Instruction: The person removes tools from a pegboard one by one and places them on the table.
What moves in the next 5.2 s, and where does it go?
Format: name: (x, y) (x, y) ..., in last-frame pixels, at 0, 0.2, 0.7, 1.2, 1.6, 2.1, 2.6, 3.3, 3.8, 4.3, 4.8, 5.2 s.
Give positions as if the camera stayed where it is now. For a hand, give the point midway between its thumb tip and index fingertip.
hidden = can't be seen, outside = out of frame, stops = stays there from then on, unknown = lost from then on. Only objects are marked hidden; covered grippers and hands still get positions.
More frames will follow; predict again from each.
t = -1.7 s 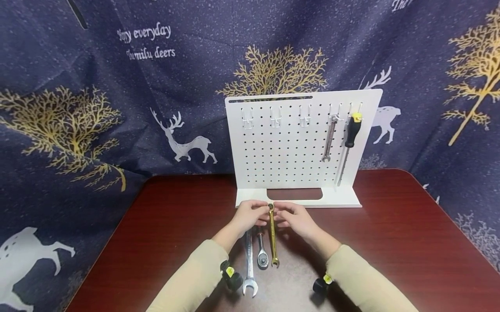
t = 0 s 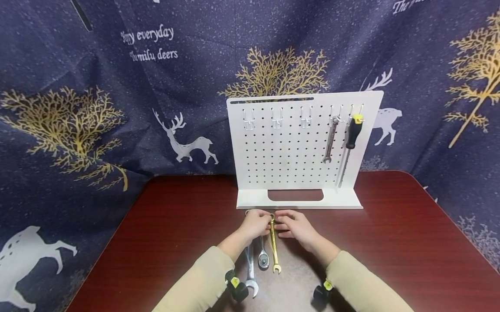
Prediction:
small silver combination wrench: (331, 140) (331, 140) (331, 140) (331, 140) (331, 140) (331, 140) (331, 140) (331, 140) (331, 140) (331, 140) (328, 153) (325, 153)
left hand: (270, 217) (271, 218) (272, 219) (275, 214) (276, 206) (282, 196) (290, 187) (305, 169) (319, 149) (332, 129) (342, 118) (340, 118)
right hand: (277, 216) (277, 217) (277, 218) (280, 216) (290, 211) (302, 205) (311, 198) (327, 181) (331, 165) (332, 158) (328, 159) (324, 163)

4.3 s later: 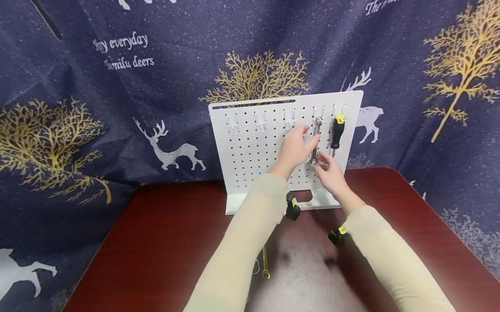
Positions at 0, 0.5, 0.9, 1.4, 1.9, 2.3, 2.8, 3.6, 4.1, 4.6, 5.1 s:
small silver combination wrench: (316, 141) (313, 154) (310, 154) (316, 153) (320, 153) (320, 151) (316, 159) (306, 173) (298, 185) (293, 200) (285, 212)
left hand: (314, 129) (323, 118) (322, 118) (324, 122) (324, 122) (322, 123) (318, 130) (308, 148) (300, 160) (293, 174) (285, 184)
right hand: (317, 158) (314, 159) (310, 164) (316, 172) (318, 172) (318, 174) (315, 180) (305, 190) (299, 192) (292, 198) (285, 207)

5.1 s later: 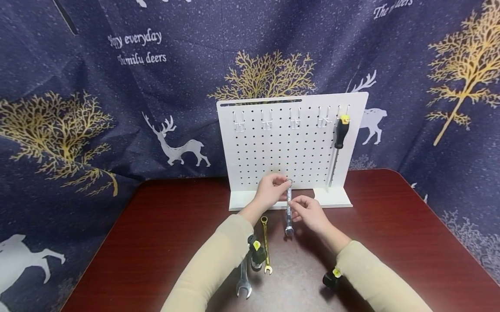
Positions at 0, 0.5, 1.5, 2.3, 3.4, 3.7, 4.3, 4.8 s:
small silver combination wrench: (289, 209) (284, 216) (278, 227) (275, 236) (276, 242) (276, 243) (277, 244) (284, 251)
left hand: (289, 182) (285, 189) (278, 200) (275, 210) (270, 216) (271, 217) (273, 217) (278, 205)
right hand: (289, 205) (285, 212) (282, 208) (278, 210) (278, 217) (277, 217) (278, 217) (287, 209)

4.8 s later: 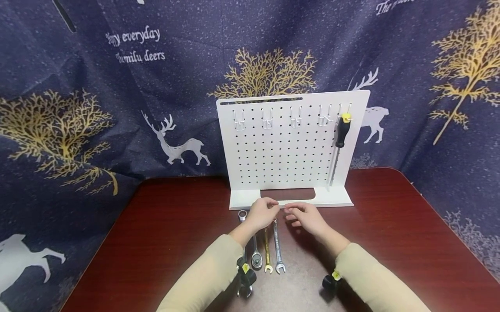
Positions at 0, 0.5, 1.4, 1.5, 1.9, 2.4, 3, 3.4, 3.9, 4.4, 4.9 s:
left hand: (278, 205) (295, 186) (333, 148) (336, 144) (347, 125) (349, 119) (350, 123) stops
right hand: (287, 209) (310, 198) (336, 182) (337, 180) (338, 174) (338, 167) (335, 178) (334, 180) (338, 182) stops

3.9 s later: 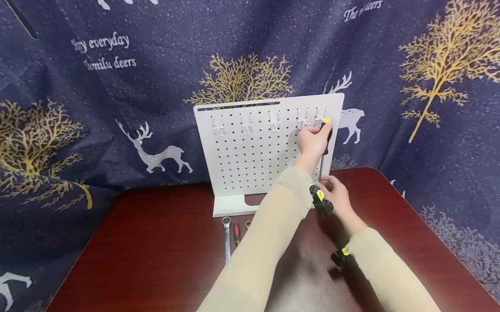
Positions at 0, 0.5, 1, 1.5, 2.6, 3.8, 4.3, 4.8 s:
black and yellow screwdriver: (324, 152) (325, 152) (324, 155) (325, 155) (317, 165) (291, 191) (282, 202) (278, 210)
left hand: (327, 127) (326, 127) (329, 127) (331, 124) (321, 134) (291, 160) (282, 171) (275, 179)
right hand: (318, 183) (320, 183) (320, 184) (320, 185) (313, 193) (290, 220) (284, 230) (279, 238)

